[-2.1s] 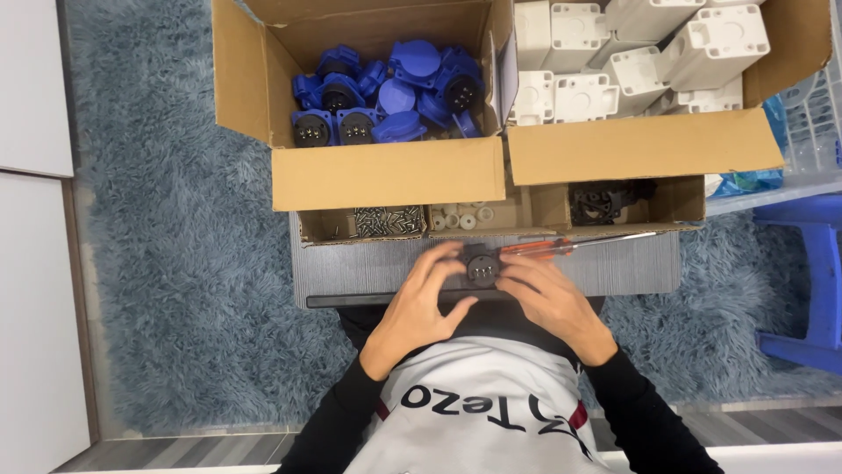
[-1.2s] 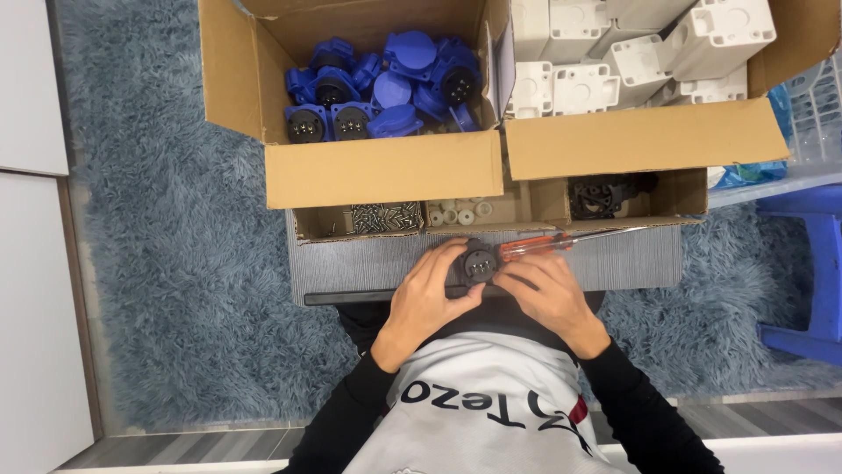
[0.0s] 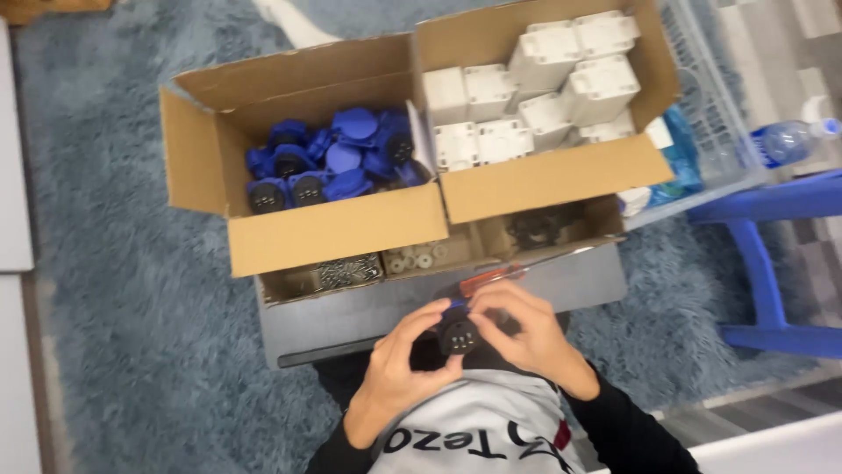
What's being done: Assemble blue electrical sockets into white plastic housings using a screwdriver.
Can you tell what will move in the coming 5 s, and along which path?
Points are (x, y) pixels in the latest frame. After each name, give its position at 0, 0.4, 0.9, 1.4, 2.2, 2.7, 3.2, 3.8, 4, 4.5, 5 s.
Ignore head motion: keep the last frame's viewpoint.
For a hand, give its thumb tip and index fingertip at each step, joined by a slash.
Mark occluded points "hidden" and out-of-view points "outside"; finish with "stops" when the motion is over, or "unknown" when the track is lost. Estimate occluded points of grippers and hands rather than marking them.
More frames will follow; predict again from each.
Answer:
blue socket with black terminal core: (458, 332) (447, 344) (418, 348) (402, 331) (445, 333) (456, 334) (458, 335) (462, 346) (455, 344) (417, 372) (372, 341)
white plastic housing: (600, 90) (600, 90) (602, 87) (568, 270) (481, 312) (477, 308) (475, 306) (459, 312) (452, 309) (421, 336) (407, 328)
left hand: (459, 348)/(437, 315) (452, 358)/(432, 311) (430, 368)/(408, 315) (415, 363)/(392, 294) (455, 359)/(439, 315) (463, 361)/(448, 327) (468, 376)/(449, 303) (470, 366)/(442, 284) (467, 359)/(434, 286) (424, 387)/(403, 312) (364, 337)/(392, 296)
right hand: (474, 316)/(475, 312) (535, 240)/(530, 236) (574, 98)/(625, 67) (597, 327)/(565, 237) (490, 340)/(453, 282) (492, 340)/(450, 272) (489, 334)/(449, 270) (483, 360)/(462, 292) (476, 354)/(454, 290) (474, 352)/(451, 293) (417, 271)/(438, 269)

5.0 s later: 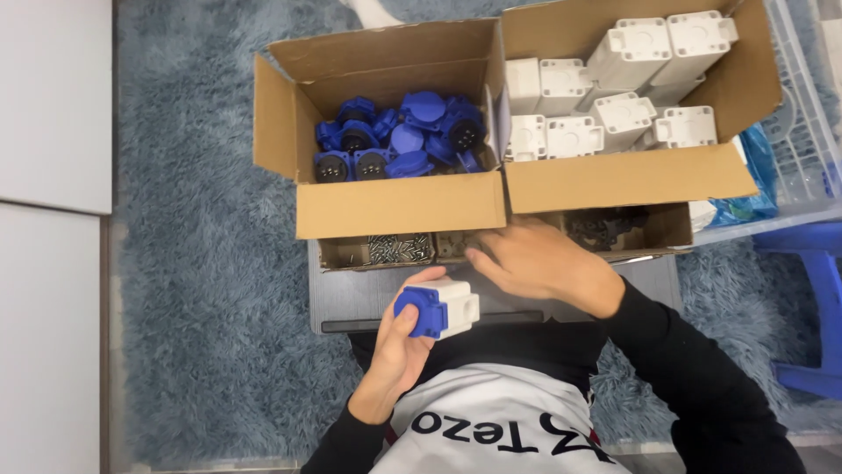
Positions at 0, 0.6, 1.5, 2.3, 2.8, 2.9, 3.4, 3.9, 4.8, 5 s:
blue socket with black terminal core: (420, 312) (418, 303) (441, 310) (453, 316) (461, 329) (462, 334) (484, 350) (468, 330) (486, 300) (480, 294)
white plastic housing: (454, 305) (449, 291) (455, 283) (459, 285) (466, 296) (468, 301) (484, 317) (479, 305) (467, 305) (463, 300)
small white threaded cap: hidden hidden (490, 297) (495, 298) (500, 305) (503, 308) (518, 324) (502, 318) hidden hidden
orange-handled screwdriver: (629, 261) (629, 261) (629, 261) (629, 261) (629, 261) (629, 261) (629, 261) (571, 270) (506, 306) (389, 282)
left hand: (415, 305)/(441, 273) (422, 304)/(434, 269) (460, 322)/(442, 269) (475, 331)/(451, 274) (485, 346)/(463, 282) (485, 352)/(465, 287) (511, 372)/(480, 303) (496, 366)/(476, 287) (497, 328)/(486, 277) (495, 317)/(478, 271)
right hand: (469, 252)/(488, 254) (505, 295)/(490, 253) (496, 302)/(494, 294) (498, 306)/(496, 297) (502, 313)/(501, 297) (505, 317)/(506, 304) (525, 331)/(509, 314) (534, 294)/(526, 267) (591, 317)/(630, 287) (471, 287)/(485, 279)

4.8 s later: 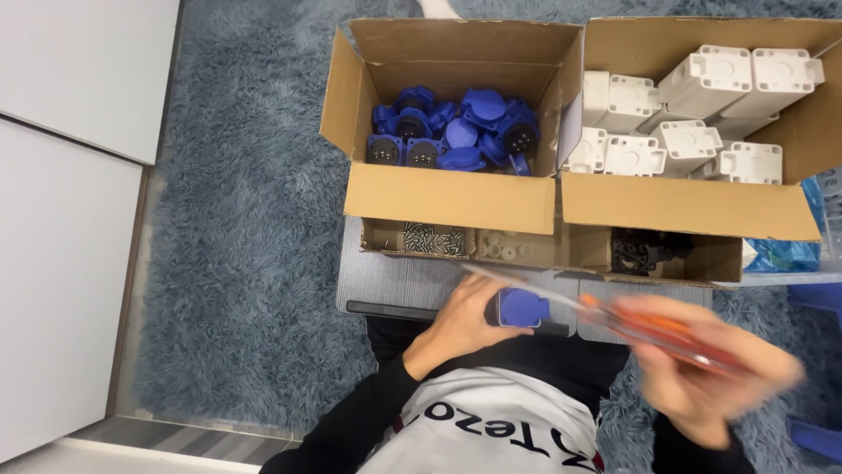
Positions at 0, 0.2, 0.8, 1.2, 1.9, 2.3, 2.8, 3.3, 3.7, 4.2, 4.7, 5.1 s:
blue socket with black terminal core: (522, 308) (517, 302) (507, 297) (524, 297) (524, 297) (524, 297) (524, 297) (524, 297) (524, 297) (537, 292) (542, 299) (540, 300)
white plastic housing: (501, 311) (499, 305) (501, 301) (503, 297) (503, 297) (503, 297) (503, 297) (503, 297) (503, 297) (538, 278) hidden hidden
orange-handled screwdriver: (599, 313) (516, 269) (480, 249) (525, 263) (586, 283) (599, 290) (609, 286) (625, 290) (641, 294) (709, 335) (712, 291) (688, 283)
small metal screw: hidden hidden hidden hidden (445, 254) (454, 265) (457, 268) (475, 279) (486, 290) (551, 339) (592, 296) (588, 288)
left hand: (528, 338)/(523, 286) (528, 327)/(518, 279) (521, 319)/(512, 272) (513, 330)/(493, 284) (440, 271)/(432, 247) (449, 266)/(453, 260) (453, 275)/(452, 269) (465, 283)/(464, 282) (475, 295)/(478, 294) (527, 333)/(540, 312) (532, 318)/(556, 296) (541, 320)/(554, 293)
right hand: (644, 341)/(691, 317) (519, 293)/(534, 287) (475, 267)/(491, 258) (539, 283)/(568, 276) (649, 304)/(684, 285) (669, 304)/(702, 293) (693, 299)/(720, 287) (706, 300)/(736, 288) (695, 313)/(741, 277) (772, 355)/outside (700, 317)/(784, 277) (670, 310)/(724, 262)

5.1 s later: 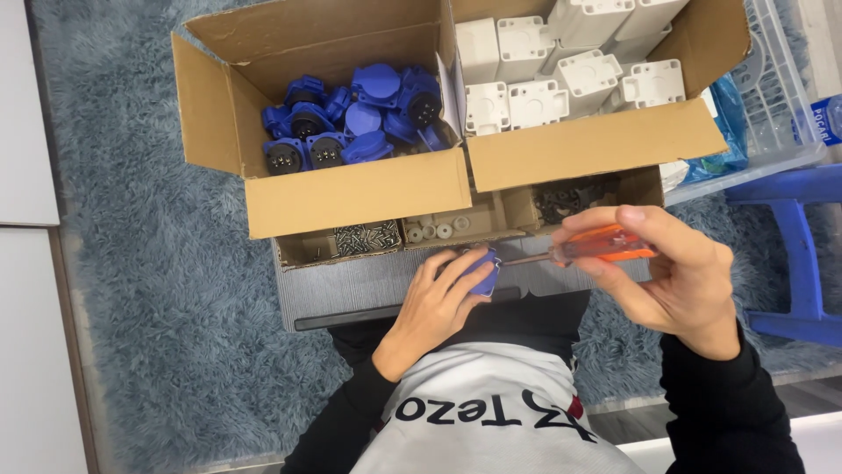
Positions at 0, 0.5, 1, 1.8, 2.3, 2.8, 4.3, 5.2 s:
orange-handled screwdriver: (566, 252) (542, 251) (546, 256) (552, 257) (556, 249) (550, 255) (553, 258) (547, 264)
small metal screw: (499, 263) (504, 258) (510, 259) (518, 260) stops
right hand: (585, 264)/(617, 208) (573, 269)/(564, 219) (518, 250)/(545, 212) (523, 266)/(544, 221) (573, 263)/(542, 225) (528, 270)/(545, 223) (566, 274)/(541, 239) (523, 286)/(538, 237)

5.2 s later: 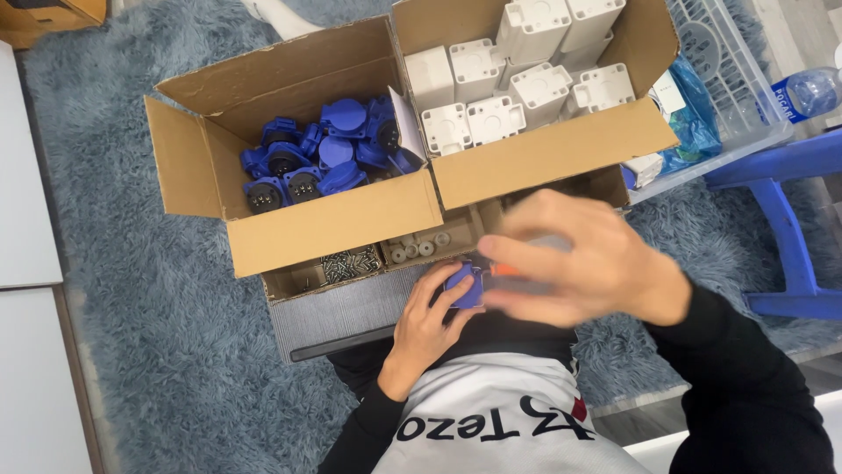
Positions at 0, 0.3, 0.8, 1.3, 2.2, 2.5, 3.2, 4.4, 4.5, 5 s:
blue socket with black terminal core: (464, 286) (465, 286) (463, 284) (464, 286) (464, 288) (462, 286) (456, 298) (447, 299) stops
orange-handled screwdriver: (500, 269) (505, 265) (494, 269) (494, 275) (500, 282) (496, 283) (434, 287) (431, 271) (433, 271) (480, 290)
left hand: (480, 305)/(470, 279) (481, 305)/(469, 279) (480, 304)/(470, 277) (481, 305)/(470, 278) (479, 304)/(469, 281) (476, 302)/(467, 279) (476, 309)/(462, 286) (427, 361)/(406, 331) (390, 345)/(366, 323) (333, 309)/(330, 295)
right hand: (483, 292)/(485, 244) (529, 279)/(488, 250) (463, 294)/(477, 240) (501, 295)/(472, 254) (514, 286)/(476, 267) (495, 312)/(488, 275) (466, 305)/(472, 281) (470, 283)/(486, 268) (477, 284)/(493, 268) (536, 300)/(566, 278)

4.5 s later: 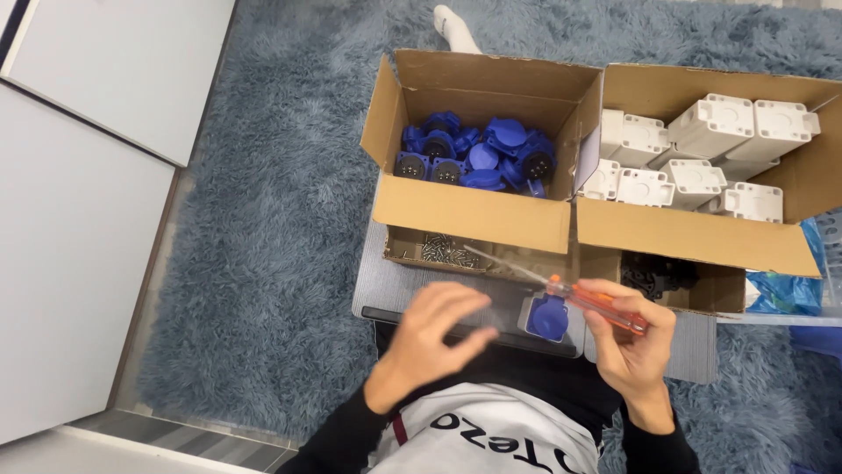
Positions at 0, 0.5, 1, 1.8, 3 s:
orange-handled screwdriver: (558, 286) (593, 320) (622, 323) (638, 317) (723, 327)
small metal screw: hidden (464, 275) (475, 284) (494, 296) (624, 318)
left hand: (495, 331)/(486, 302) (464, 278)/(470, 265) (468, 281)/(462, 274) (488, 300)/(482, 301) (539, 335)/(569, 330)
right hand: (594, 313)/(621, 304) (649, 349)/(687, 342) (699, 350)/(725, 338) (705, 330)/(735, 296) (760, 348)/outside

